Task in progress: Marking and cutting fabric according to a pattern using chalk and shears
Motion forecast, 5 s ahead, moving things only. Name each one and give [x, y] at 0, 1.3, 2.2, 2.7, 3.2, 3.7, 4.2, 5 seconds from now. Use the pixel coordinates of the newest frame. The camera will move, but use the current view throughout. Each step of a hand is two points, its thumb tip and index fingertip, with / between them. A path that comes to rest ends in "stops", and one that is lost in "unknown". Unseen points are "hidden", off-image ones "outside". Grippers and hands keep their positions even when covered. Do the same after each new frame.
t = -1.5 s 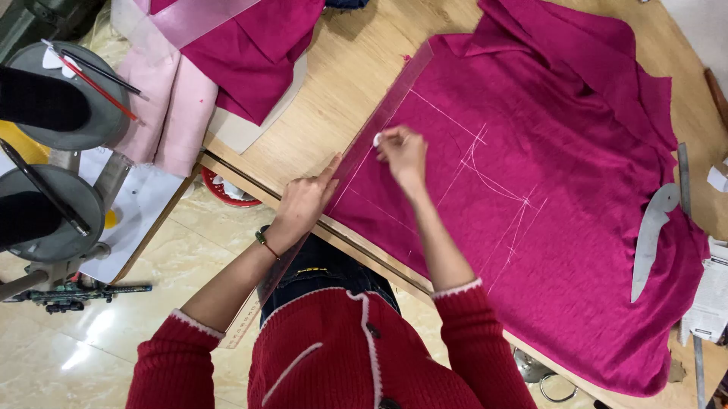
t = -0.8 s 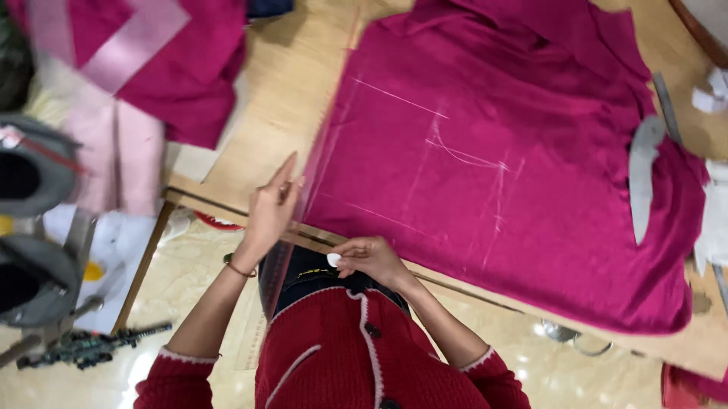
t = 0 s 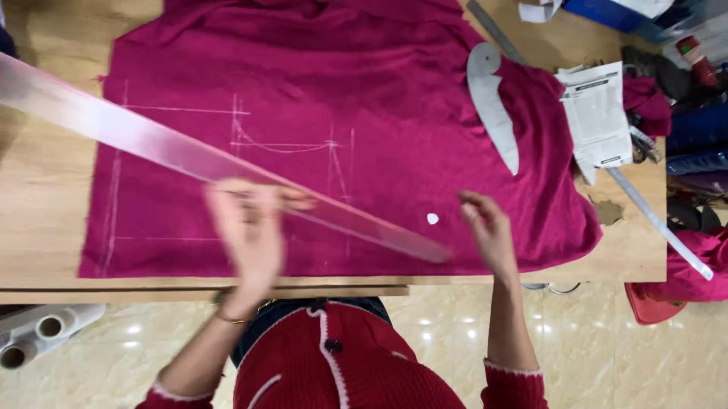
long clear straight ruler: [210, 167] [523, 136] stops
white French curve ruler: [491, 106] [490, 101] [366, 209] [357, 213] stops
left hand: [269, 184]/[260, 190] [382, 269]/[383, 258] [327, 245]/[340, 248] [348, 264]/[340, 247] [346, 267]/[332, 242] [344, 272]/[329, 238] stops
right hand: [460, 207]/[457, 195] [484, 137]/[514, 121] [417, 214]/[399, 200] [398, 235]/[391, 200] [395, 238]/[390, 205] [398, 240]/[394, 209] [398, 242]/[395, 213] [424, 214]/[432, 210]

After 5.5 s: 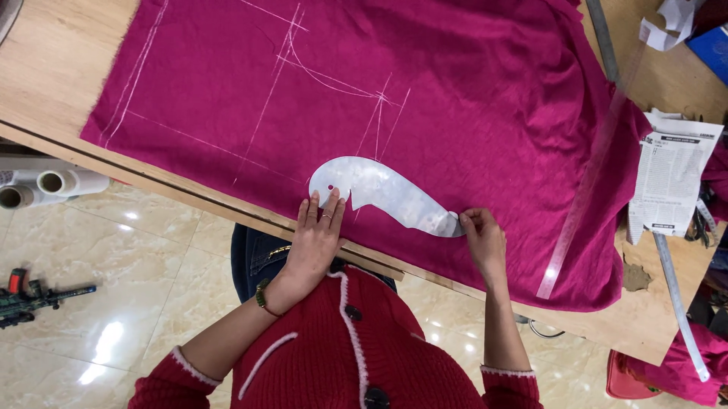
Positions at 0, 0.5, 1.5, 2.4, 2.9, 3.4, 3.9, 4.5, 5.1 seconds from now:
white tailor's chalk: [458, 217] [456, 214] [298, 196] [358, 189] [358, 179] [398, 216] [422, 219] [366, 175] [293, 164]
white French curve ruler: [384, 191] [388, 191] [360, 202] [365, 196] [369, 195] [370, 194] [375, 193] [372, 192] [360, 192]
right hand: [463, 216]/[463, 215] [453, 218]/[462, 213] [351, 176]/[347, 170] [400, 181]/[401, 180] [393, 175]/[398, 172] [429, 214]/[432, 214] [440, 215]/[443, 214] [396, 171]/[400, 167] [353, 155]/[354, 154]

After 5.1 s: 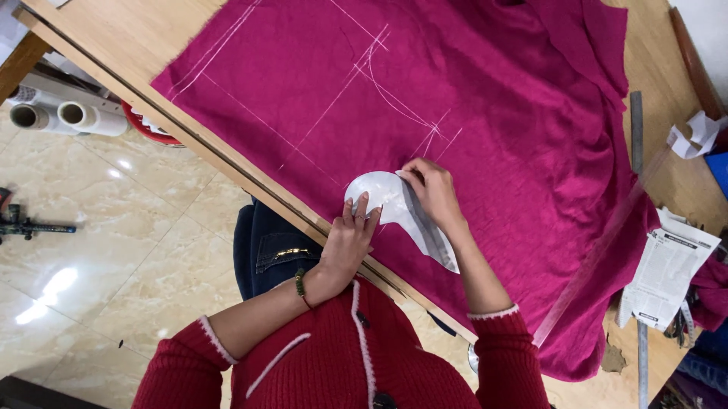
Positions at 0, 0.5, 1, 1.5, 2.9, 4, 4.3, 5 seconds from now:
white tailor's chalk: [399, 173] [416, 196] [432, 217] [423, 217] [361, 221] [334, 206] [335, 207] [335, 200]
white French curve ruler: [406, 210] [407, 222] [410, 209] [416, 218] [589, 284] stops
left hand: [368, 252]/[379, 210] [369, 253]/[378, 210] [367, 251]/[378, 209] [372, 243]/[379, 208] [298, 211]/[319, 200] [295, 220]/[322, 209] stops
right hand: [399, 174]/[400, 173] [348, 185]/[347, 188] [433, 217]/[435, 215] [422, 220]/[423, 217] [366, 226]/[366, 216] [330, 215]/[330, 211] [331, 218]/[330, 215] [330, 212]/[328, 206]

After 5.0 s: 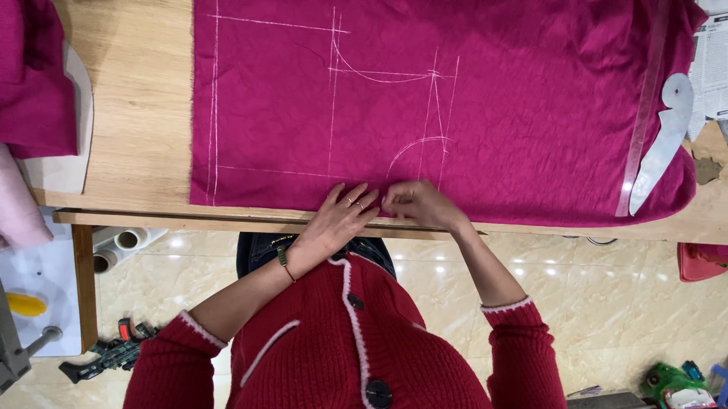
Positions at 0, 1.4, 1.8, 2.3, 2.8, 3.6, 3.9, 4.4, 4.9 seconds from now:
white tailor's chalk: [386, 200] [406, 149] [394, 157] [378, 214] [390, 186] [385, 187] [384, 187] [404, 215] [528, 190]
right hand: [388, 212]/[383, 209] [407, 160]/[406, 156] [396, 165]/[393, 162] [384, 225]/[381, 220] [395, 196]/[391, 190] [386, 221]/[381, 218] [391, 198]/[385, 195] [407, 227]/[399, 205] [524, 189]/[527, 188]

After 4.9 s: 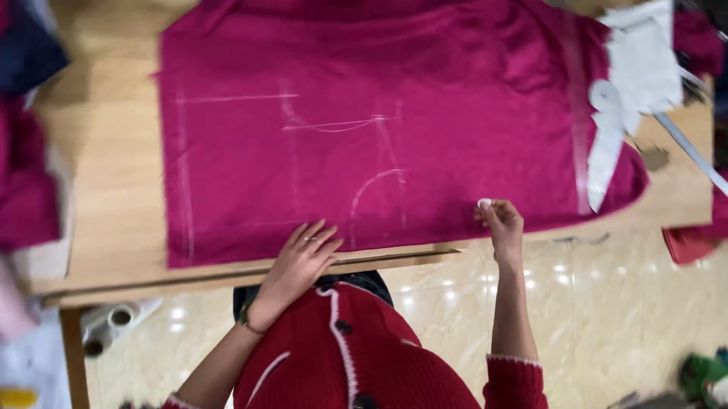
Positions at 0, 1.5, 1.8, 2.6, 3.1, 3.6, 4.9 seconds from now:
white tailor's chalk: [483, 204] [574, 191] [574, 182] [551, 171] stops
left hand: [334, 259]/[340, 243] [368, 260]/[373, 247] [369, 263]/[375, 252] [361, 272]/[369, 259] [226, 277]/[219, 263] [183, 290]/[164, 269] unknown
right hand: [482, 204]/[486, 203] [571, 186]/[578, 189] [577, 176]/[579, 181] [548, 168]/[568, 167] [432, 194]/[445, 184] [353, 246]/[359, 237] [535, 195]/[544, 186]

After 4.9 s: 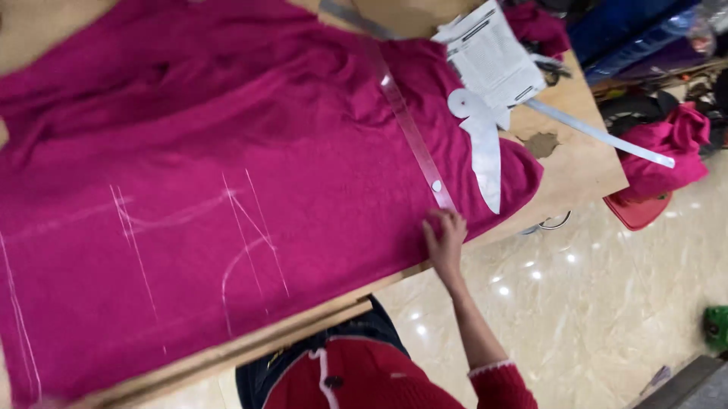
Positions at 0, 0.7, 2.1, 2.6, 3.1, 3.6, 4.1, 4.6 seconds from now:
large black tailor's shears: [548, 68] [548, 68] [603, 80] [613, 186] [386, 125] [219, 229] outside outside
right hand: [423, 224]/[428, 213] [517, 182]/[521, 173] [631, 97]/[642, 97] [585, 166]/[590, 175] [389, 162]/[400, 166] [249, 260]/[258, 227] outside outside

